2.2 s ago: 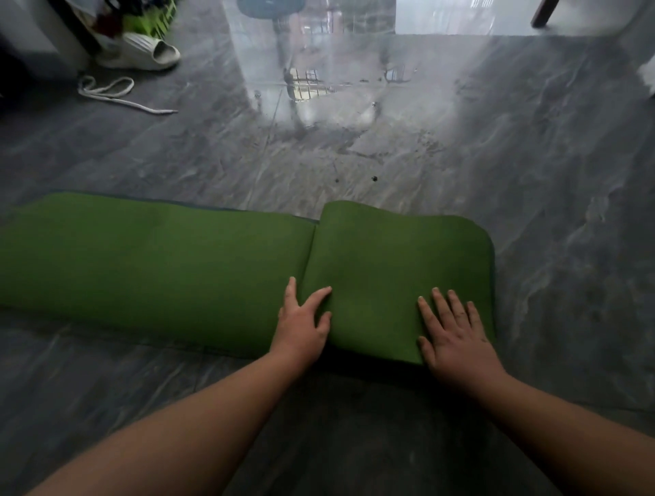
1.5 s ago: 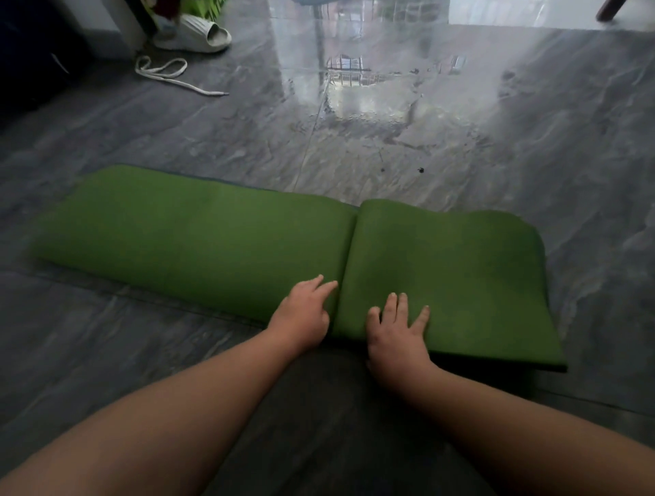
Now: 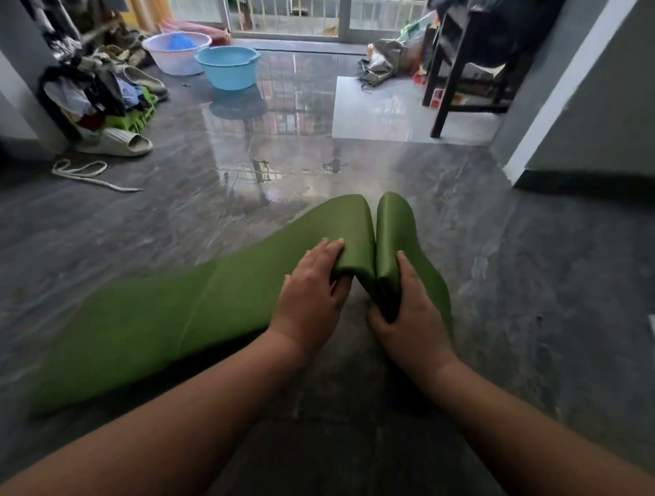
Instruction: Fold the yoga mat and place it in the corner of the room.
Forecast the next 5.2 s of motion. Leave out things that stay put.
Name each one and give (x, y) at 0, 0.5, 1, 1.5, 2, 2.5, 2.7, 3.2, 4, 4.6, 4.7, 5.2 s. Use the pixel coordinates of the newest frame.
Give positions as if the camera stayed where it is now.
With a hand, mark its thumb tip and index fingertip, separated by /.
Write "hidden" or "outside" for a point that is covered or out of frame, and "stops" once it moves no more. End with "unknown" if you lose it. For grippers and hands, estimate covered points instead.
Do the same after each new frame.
green yoga mat: (281, 286) (287, 294) (301, 269) (310, 277) (313, 284) (295, 291) (258, 296) (242, 311) (215, 336) (219, 350) (222, 351) (220, 340)
left hand: (349, 270)/(341, 240) (357, 277)/(349, 242) (347, 242)/(351, 215) (339, 301)/(337, 264) (276, 360)/(279, 343) (253, 325)/(275, 336) (180, 278)/(211, 287) (125, 295)/(134, 318) (113, 336)/(91, 331) (153, 372)/(153, 336) (152, 375)/(153, 338) (123, 368)/(95, 352)
right hand: (366, 305)/(399, 252) (368, 281)/(387, 245) (367, 251)/(378, 214) (379, 261)/(395, 235) (384, 269)/(406, 247) (306, 300)/(336, 259) (224, 320)/(253, 266) (93, 426)/(106, 363) (216, 362)/(232, 324) (219, 368)/(238, 328) stops

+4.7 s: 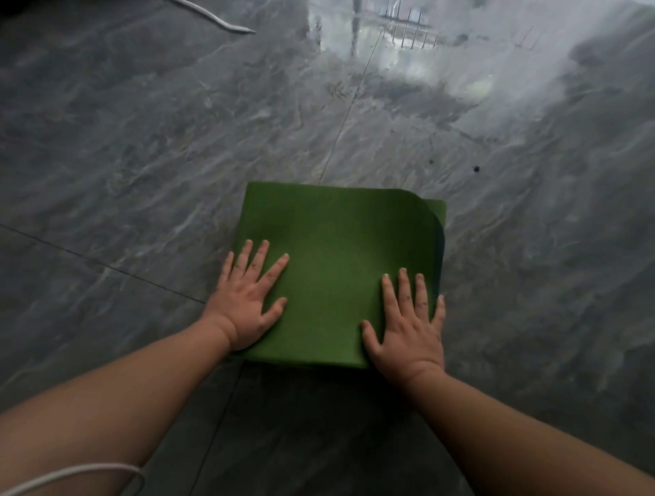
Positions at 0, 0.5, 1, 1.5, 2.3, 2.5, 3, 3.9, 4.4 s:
green yoga mat: (340, 274) (340, 268) (354, 275) (463, 295) (469, 286) (483, 282) (462, 281) (481, 336) (462, 346)
left hand: (283, 298)/(283, 253) (255, 284)/(223, 255) (270, 298)/(237, 303) (469, 445)/(461, 433) (390, 342)/(350, 319) (393, 314)/(355, 313) (375, 309)/(358, 290) (397, 407)/(374, 381) (381, 401)/(368, 371)
right hand: (364, 319)/(389, 272) (373, 320)/(391, 275) (382, 403)/(365, 370) (548, 397)/(564, 351) (541, 389)/(561, 381) (572, 372)/(564, 382) (527, 379)/(520, 388) (565, 475)/(600, 425) (525, 442)/(559, 386)

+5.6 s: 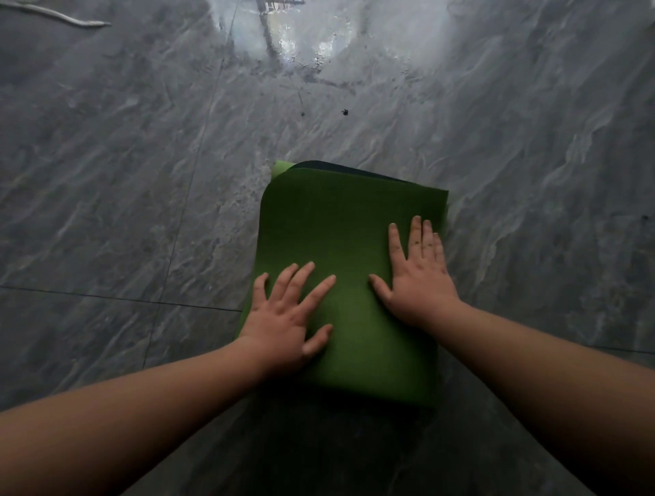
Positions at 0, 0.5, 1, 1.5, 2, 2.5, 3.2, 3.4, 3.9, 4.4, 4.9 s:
green yoga mat: (348, 281) (346, 291) (347, 282) (347, 282) (347, 282) (347, 282) (351, 271) (350, 272) (365, 269) hidden hidden
left hand: (330, 324)/(331, 273) (340, 242)/(335, 197) (334, 211)/(325, 172) (344, 209)/(337, 167) (356, 196)/(361, 169) (332, 221)/(338, 181) (279, 271)/(259, 262) (280, 269)/(260, 260) (267, 266)/(254, 265) unknown
right hand: (370, 274)/(397, 222) (370, 264)/(394, 217) (383, 217)/(404, 182) (380, 220)/(398, 179) (379, 210)/(393, 172) (384, 215)/(402, 176) (407, 290)/(450, 260) (416, 289)/(452, 262) (470, 281)/(484, 255) unknown

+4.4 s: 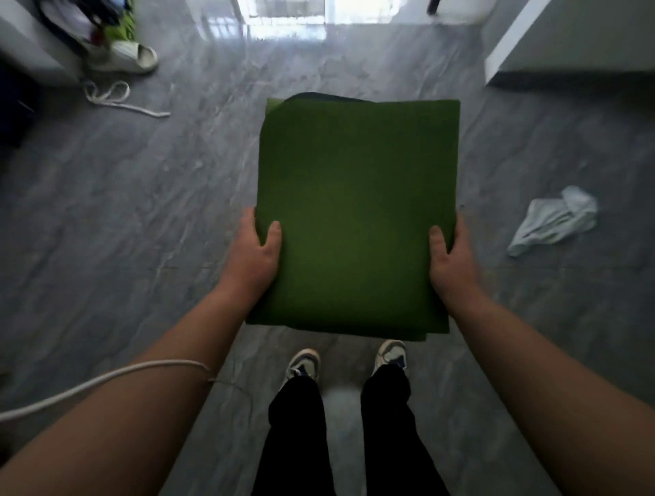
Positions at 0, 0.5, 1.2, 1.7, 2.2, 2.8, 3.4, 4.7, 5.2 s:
green yoga mat: (356, 215) outside hidden outside outside outside outside outside outside
left hand: (277, 221)/(261, 208) outside unknown

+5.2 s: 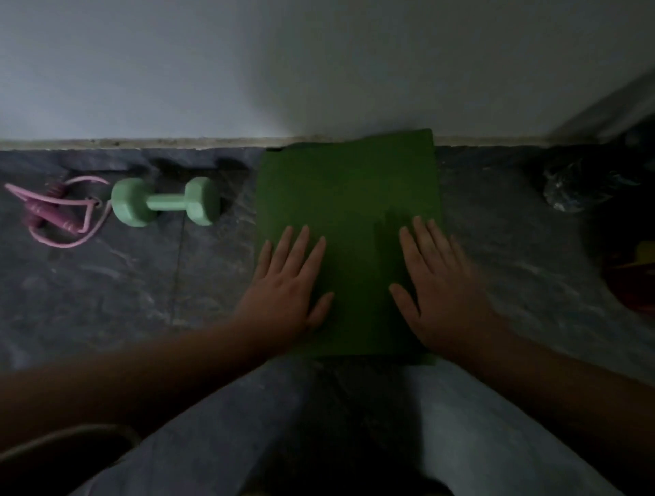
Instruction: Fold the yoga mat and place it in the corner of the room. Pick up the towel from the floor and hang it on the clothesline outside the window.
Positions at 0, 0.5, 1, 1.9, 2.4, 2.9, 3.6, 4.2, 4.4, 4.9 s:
left hand: (332, 292)/(320, 237) (326, 325)/(324, 281) (306, 325)/(296, 273) unknown
right hand: (393, 282)/(407, 231) (386, 321)/(398, 281) (401, 328)/(407, 277) unknown

